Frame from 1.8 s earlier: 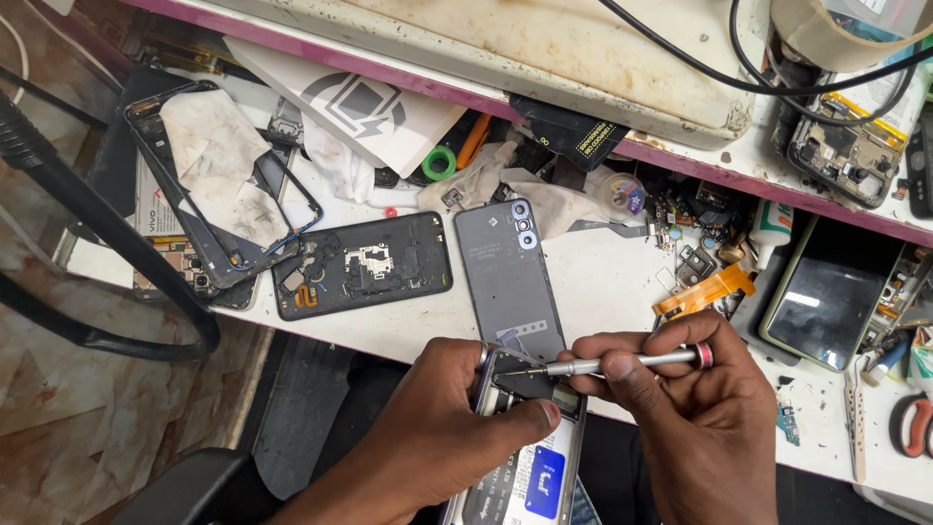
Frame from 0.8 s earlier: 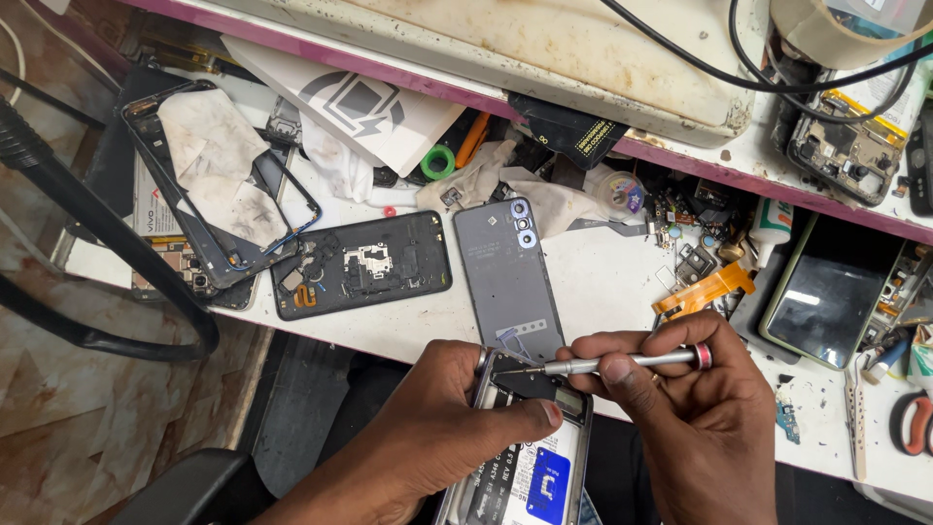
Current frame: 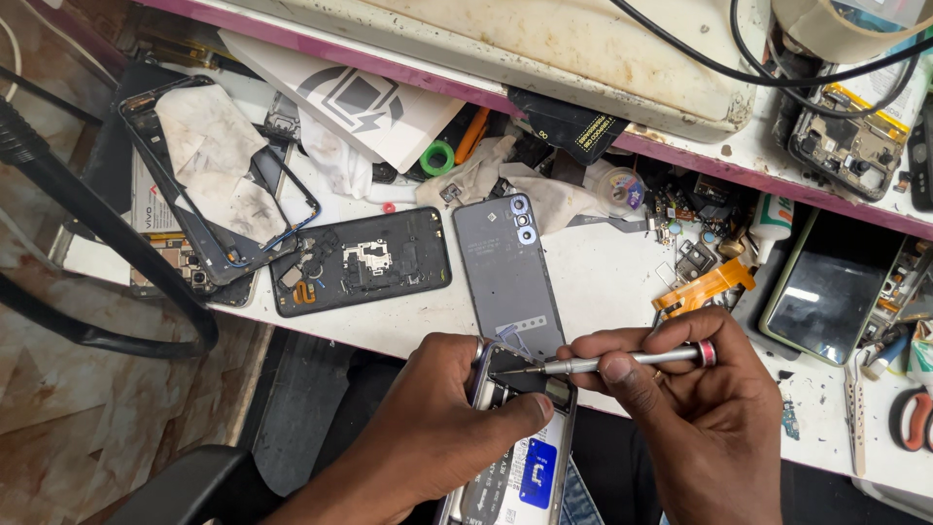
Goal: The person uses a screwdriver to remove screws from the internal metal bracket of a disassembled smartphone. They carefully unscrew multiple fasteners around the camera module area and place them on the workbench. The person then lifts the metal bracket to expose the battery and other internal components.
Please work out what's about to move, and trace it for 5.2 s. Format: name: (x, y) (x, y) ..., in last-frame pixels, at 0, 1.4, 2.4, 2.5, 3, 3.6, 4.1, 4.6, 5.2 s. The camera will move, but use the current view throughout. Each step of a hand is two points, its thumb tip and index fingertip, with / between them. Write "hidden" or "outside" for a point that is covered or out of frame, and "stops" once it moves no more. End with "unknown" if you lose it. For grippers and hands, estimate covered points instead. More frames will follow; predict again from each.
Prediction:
silver screwdriver with red cap: (620, 360) (641, 377) (627, 372) (627, 372) (623, 368) stops
left hand: (547, 410)/(546, 412) (559, 413)/(565, 405) (557, 411)/(562, 404) (557, 412)/(561, 408) (559, 411)/(560, 402) (554, 412)/(559, 401) (563, 417)/(560, 416) (556, 424)/(547, 429) (552, 442)/(542, 424)
right hand: (622, 356)/(649, 344) (637, 377)/(679, 374) (623, 379)/(675, 371) (626, 380)/(676, 371) (623, 373)/(668, 366) (626, 367)/(663, 358) (633, 357)/(656, 353) (636, 353)/(654, 351) (635, 348)/(644, 349)

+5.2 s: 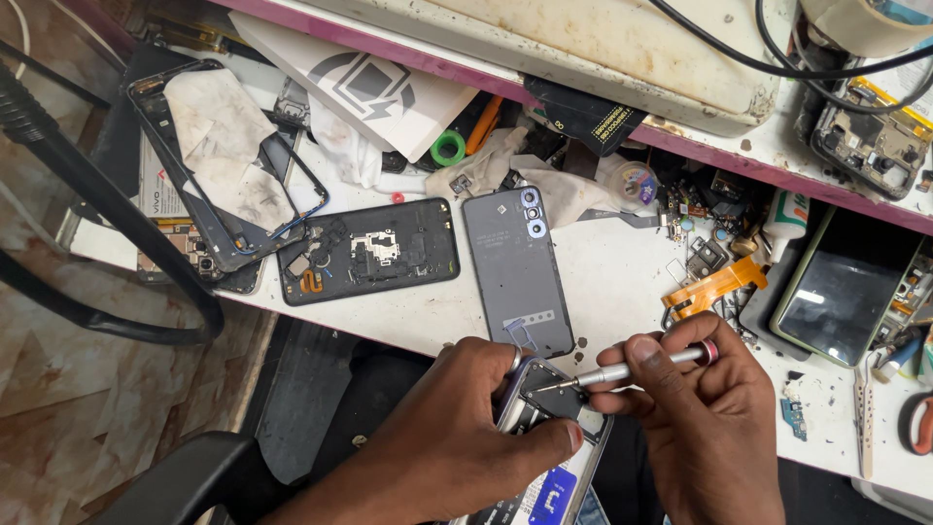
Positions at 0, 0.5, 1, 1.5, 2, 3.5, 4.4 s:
opened smartphone with exposed battery: (531, 478) (527, 479) (543, 471) (561, 467) (559, 463) stops
silver screwdriver with red cap: (630, 369) (625, 369) (642, 362) (664, 358) (676, 363) (691, 361) (725, 359)
left hand: (565, 440)/(553, 420) (572, 440)/(564, 407) (579, 403)/(552, 433) (582, 418)/(570, 428) (581, 416)/(569, 425) (587, 397)/(560, 434) (574, 380)/(584, 397)
right hand: (648, 346)/(657, 347) (643, 343)/(652, 345) (659, 338)/(671, 341) (688, 333)/(701, 335) (695, 339)/(705, 337) (709, 336)/(722, 328) (744, 335)/(766, 322)

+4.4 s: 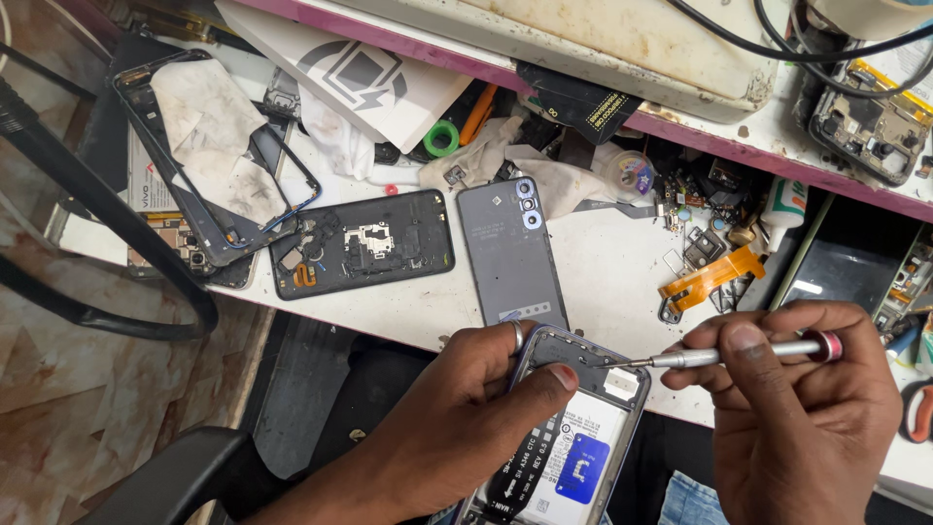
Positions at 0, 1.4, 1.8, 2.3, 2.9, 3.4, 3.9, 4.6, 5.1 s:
opened smartphone with exposed battery: (554, 456) (554, 461) (555, 476) (553, 476) (551, 473) (550, 473) (550, 474) (529, 468) (523, 463)
silver screwdriver with red cap: (726, 354) (732, 362) (669, 362) (657, 360) (656, 359) (657, 359) (664, 361) (631, 392) (643, 388)
left hand: (571, 377)/(582, 394) (577, 394)/(564, 414) (586, 411)/(569, 429) (581, 411)/(566, 429) (579, 406)/(566, 419) (577, 408)/(566, 419) (577, 402)/(567, 414) (559, 387)/(523, 401) (533, 396)/(512, 423)
right hand: (746, 330)/(769, 316) (748, 338)/(776, 322) (694, 338)/(701, 328) (679, 334)/(688, 323) (676, 333)/(686, 319) (676, 338)/(690, 325) (681, 339)/(697, 325) (599, 415)/(646, 346) (592, 377)/(630, 337)

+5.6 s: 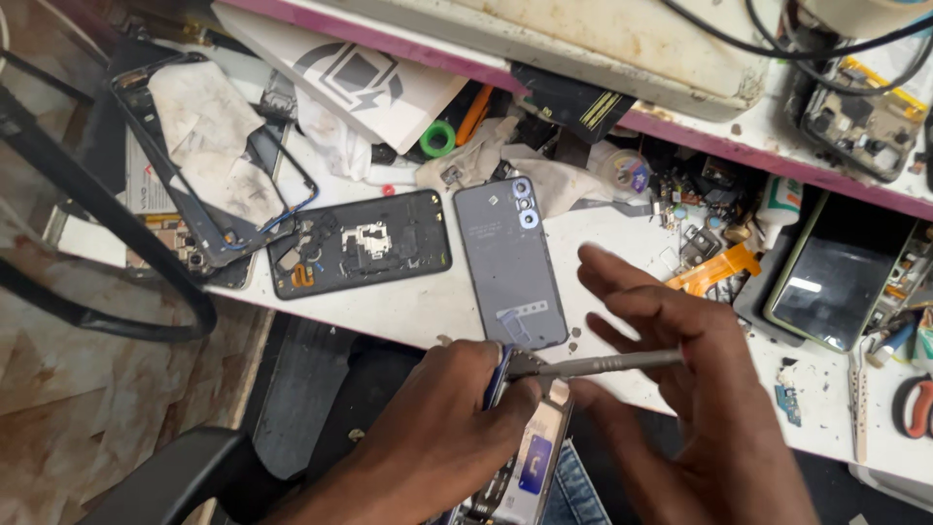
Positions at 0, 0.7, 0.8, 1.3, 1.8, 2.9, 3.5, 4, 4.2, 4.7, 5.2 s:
opened smartphone with exposed battery: (518, 456) (520, 454) (517, 459) (542, 438) (520, 457) (518, 440) (523, 417) (520, 413) (519, 411) (518, 409) (514, 418)
silver screwdriver with red cap: (612, 363) (615, 378) (628, 396) (829, 361) (835, 323) (668, 262) (690, 347) (676, 343) (675, 343) (678, 347) (685, 353)
left hand: (540, 378)/(519, 404) (529, 386)/(511, 397) (520, 398)/(502, 420) (563, 385)/(544, 392) (560, 411)/(548, 419) (550, 380)/(543, 378) (540, 359)/(544, 359) (538, 354)/(545, 346) (541, 352)/(547, 356) (542, 348)/(550, 347) (541, 350)/(546, 362)
right hand: (579, 386)/(622, 333) (570, 395)/(602, 356) (570, 391)/(602, 374) (879, 310)/(891, 303) (841, 316)/(878, 303) (681, 268)/(688, 253) (714, 349)/(723, 335) (702, 344)/(712, 328) (697, 344)/(708, 329) (703, 345)/(713, 329) (703, 355)/(714, 334)

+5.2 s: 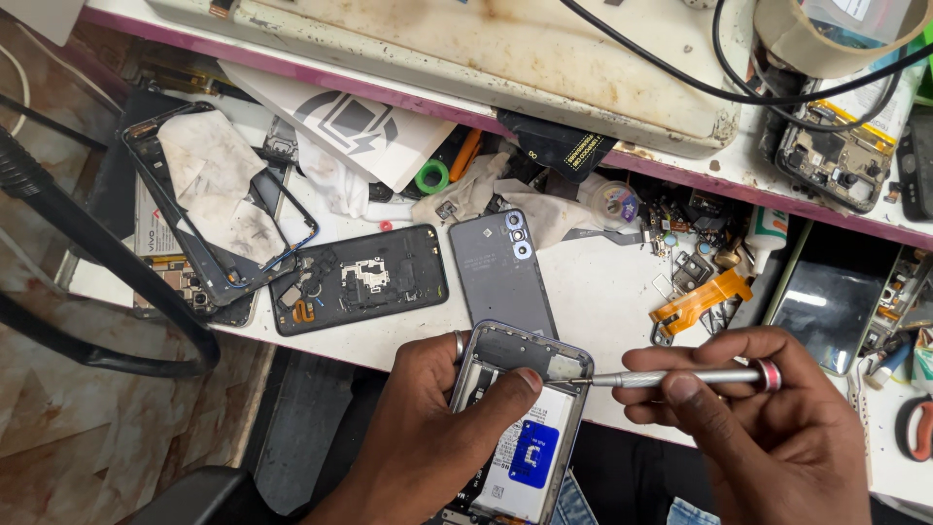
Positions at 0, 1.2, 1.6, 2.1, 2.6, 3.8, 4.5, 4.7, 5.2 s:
silver screwdriver with red cap: (674, 378) (686, 387) (689, 385) (720, 385) (708, 409) (666, 444) (598, 455) (587, 432) (657, 434)
left hand: (532, 379)/(538, 389) (534, 373)/(543, 388) (537, 374)/(545, 382) (531, 374)/(539, 379) (530, 376)/(544, 383) (526, 384)/(538, 386) (532, 394)/(535, 399) (531, 394)/(533, 395) (532, 402)/(540, 398)
right hand: (691, 379)/(700, 359) (695, 379)/(715, 370) (698, 379)/(720, 363) (728, 377)/(757, 367) (707, 397)/(753, 378) (665, 464)/(647, 450) outside/(599, 470) (625, 502)/(609, 458) (652, 474)/(687, 434)

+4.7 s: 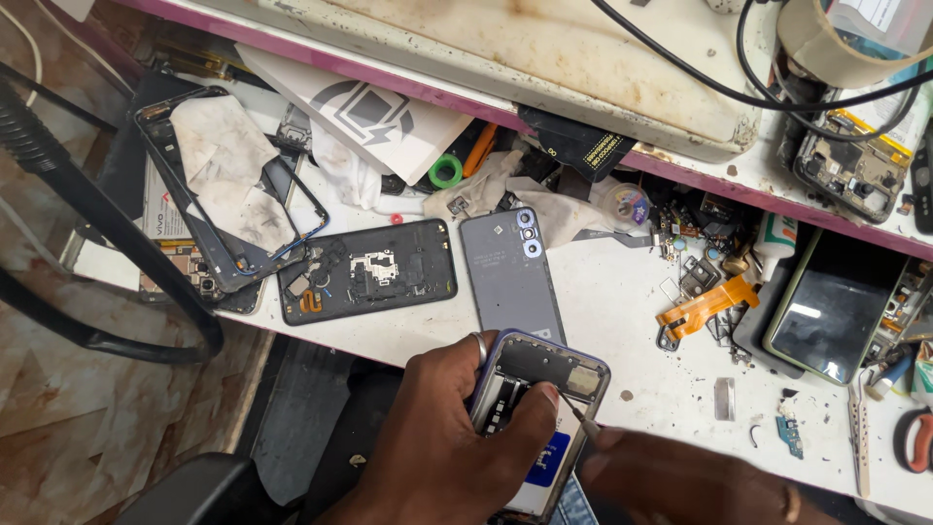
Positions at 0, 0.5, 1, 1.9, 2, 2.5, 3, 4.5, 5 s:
opened smartphone with exposed battery: (523, 448) (525, 451) (518, 451) (522, 444) (523, 446) (522, 454) (508, 434) (444, 375) (503, 358)
silver screwdriver with red cap: (598, 435) (671, 438) (684, 421) (664, 392) (670, 395) (619, 396) (796, 414) (701, 272) (701, 272)
small purple SIM tray: hidden hidden hidden hidden hidden (533, 355) (533, 355) (533, 355) (620, 343)
left hand: (551, 395)/(550, 396) (551, 403)/(557, 399) (538, 398)/(548, 393) (540, 400)/(535, 381) (541, 402)/(538, 384) (535, 413)/(541, 378) (533, 380)/(535, 367) (402, 268)/(428, 295) (440, 292)/(438, 273)
right hand: (635, 506)/(620, 461) (665, 478)/(703, 440) (601, 393)/(639, 348) (636, 407)/(653, 364) (619, 400)/(657, 360) (600, 424)/(620, 379) (753, 379)/(756, 400) (635, 341)/(658, 305) (594, 341)/(556, 342)

